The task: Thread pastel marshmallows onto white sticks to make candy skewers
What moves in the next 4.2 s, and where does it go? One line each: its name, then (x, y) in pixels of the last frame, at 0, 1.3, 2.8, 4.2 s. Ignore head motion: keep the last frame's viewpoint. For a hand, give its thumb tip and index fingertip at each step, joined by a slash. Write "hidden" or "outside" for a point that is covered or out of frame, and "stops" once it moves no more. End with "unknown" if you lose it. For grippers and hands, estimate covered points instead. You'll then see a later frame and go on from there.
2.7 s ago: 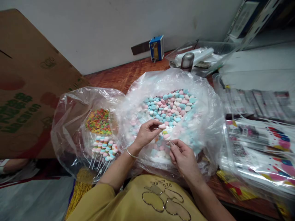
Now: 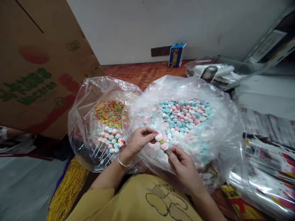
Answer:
white stick with marshmallows and candy: (164, 146) (170, 146) (174, 144) (180, 142)
pale pink marshmallow: (159, 138) (167, 138) (171, 138) hidden
small red gummy candy: (157, 133) (166, 134) hidden hidden
left hand: (157, 134)/(157, 134) (166, 133)/(165, 133) (170, 127)/(172, 134) (167, 111)/(168, 110)
right hand: (166, 151)/(164, 155) (173, 154)/(168, 153) (173, 153)/(168, 155) (184, 144)/(179, 148)

